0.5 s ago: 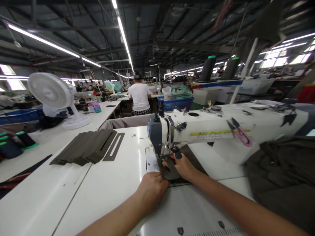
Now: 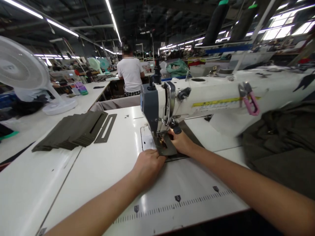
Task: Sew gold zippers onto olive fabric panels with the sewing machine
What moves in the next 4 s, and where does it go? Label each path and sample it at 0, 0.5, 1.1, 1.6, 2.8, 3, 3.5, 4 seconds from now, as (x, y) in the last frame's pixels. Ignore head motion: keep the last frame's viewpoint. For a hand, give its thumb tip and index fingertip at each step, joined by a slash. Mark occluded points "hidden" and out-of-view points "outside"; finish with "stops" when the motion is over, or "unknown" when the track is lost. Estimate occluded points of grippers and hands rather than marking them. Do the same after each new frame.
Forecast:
olive fabric panel with gold zipper: (176, 142) (177, 143) (176, 142) (177, 142) (179, 139) (180, 139) (180, 137) (179, 134)
left hand: (163, 159)/(164, 163) (163, 159)/(165, 160) (162, 159)/(165, 160) (162, 160)/(164, 161) (159, 162)/(165, 158) (159, 160)/(165, 157) (160, 159)/(165, 157) (160, 149)/(163, 149)
right hand: (164, 139)/(164, 142) (167, 136)/(167, 137) (165, 135)/(166, 137) (165, 135)/(165, 136) (177, 156)/(166, 153) (177, 155)/(167, 153) (177, 159)/(165, 154) (173, 151)/(163, 148)

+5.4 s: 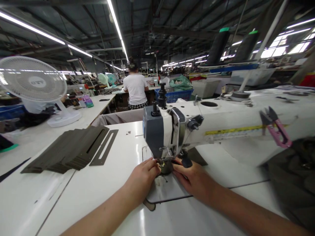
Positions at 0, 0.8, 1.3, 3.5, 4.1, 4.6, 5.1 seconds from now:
olive fabric panel with gold zipper: (183, 159) (185, 159) (202, 198) (194, 189) (199, 196) (197, 193) (199, 195)
left hand: (158, 171)/(162, 173) (160, 171)/(162, 173) (162, 181)/(167, 176) outside/(243, 209) (157, 174)/(163, 174) (159, 176)/(163, 175) (161, 177)/(164, 175)
right hand: (176, 170)/(173, 176) (175, 170)/(173, 159) outside/(190, 223) unknown

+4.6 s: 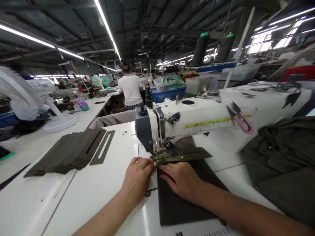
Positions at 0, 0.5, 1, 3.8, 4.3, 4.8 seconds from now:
olive fabric panel with gold zipper: (185, 178) (187, 180) (186, 176) (163, 189) (177, 163) (184, 187)
left hand: (153, 167)/(157, 167) (154, 169)/(157, 167) (156, 167)/(158, 166) (151, 162)/(152, 167) (152, 165)/(152, 172) (165, 226)/(169, 226)
right hand: (163, 175)/(159, 171) (165, 167)/(160, 159) (166, 167)/(160, 161) unknown

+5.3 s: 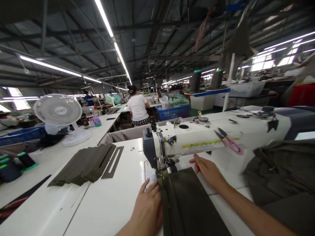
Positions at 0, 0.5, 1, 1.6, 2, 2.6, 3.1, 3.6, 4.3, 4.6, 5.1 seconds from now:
olive fabric panel with gold zipper: (187, 202) (179, 190) (180, 188) (182, 192) (186, 202) (189, 205) (189, 208) (188, 207) (180, 195) (181, 193) (182, 197)
left hand: (163, 203)/(170, 194) (160, 198)/(164, 193) (157, 199)/(162, 191) (160, 202)/(165, 198) (162, 213)/(167, 192) (163, 210)/(168, 191) (158, 194)/(168, 188) (160, 192)/(167, 186) (157, 193)/(164, 187) (157, 192)/(163, 186) (159, 205)/(169, 197)
right hand: (194, 157)/(191, 167) (184, 170)/(185, 168) (184, 170)/(187, 173) (184, 166)/(186, 171) (184, 166)/(186, 171) (172, 185)/(165, 177) (171, 189)/(163, 178) (172, 187)/(164, 177) (169, 190)/(162, 188) (169, 187)/(162, 185) (173, 197)/(171, 202)

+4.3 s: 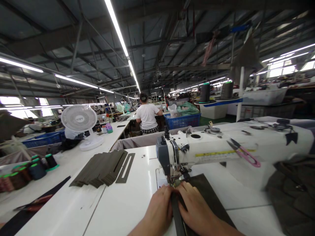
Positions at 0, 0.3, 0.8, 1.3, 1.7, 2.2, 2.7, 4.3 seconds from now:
olive fabric panel with gold zipper: (195, 205) (195, 203) (197, 207) (205, 218) (203, 214) (204, 210) (200, 198) (194, 192)
left hand: (171, 200)/(178, 194) (171, 199)/(177, 193) (173, 213)/(183, 206) (174, 216)/(183, 209) (175, 215)/(183, 209) (176, 210)/(183, 206) (173, 200)/(180, 197) (171, 204)/(180, 194)
right hand: (183, 199)/(175, 196) (182, 196)/(175, 193) (187, 206)/(185, 211) (192, 209)/(190, 213) outside outside/(184, 235) (191, 220)/(182, 216) unknown

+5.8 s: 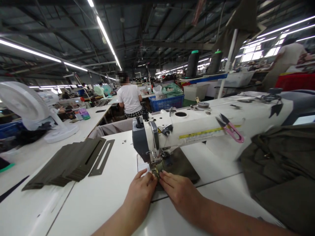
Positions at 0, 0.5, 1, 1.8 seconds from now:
olive fabric panel with gold zipper: (176, 168) (174, 162) (173, 161) (172, 160)
left hand: (155, 182)/(160, 181) (152, 177)/(157, 178) stops
right hand: (167, 184)/(158, 179) (163, 180)/(156, 172) (162, 176)/(155, 171) (161, 174)/(155, 171)

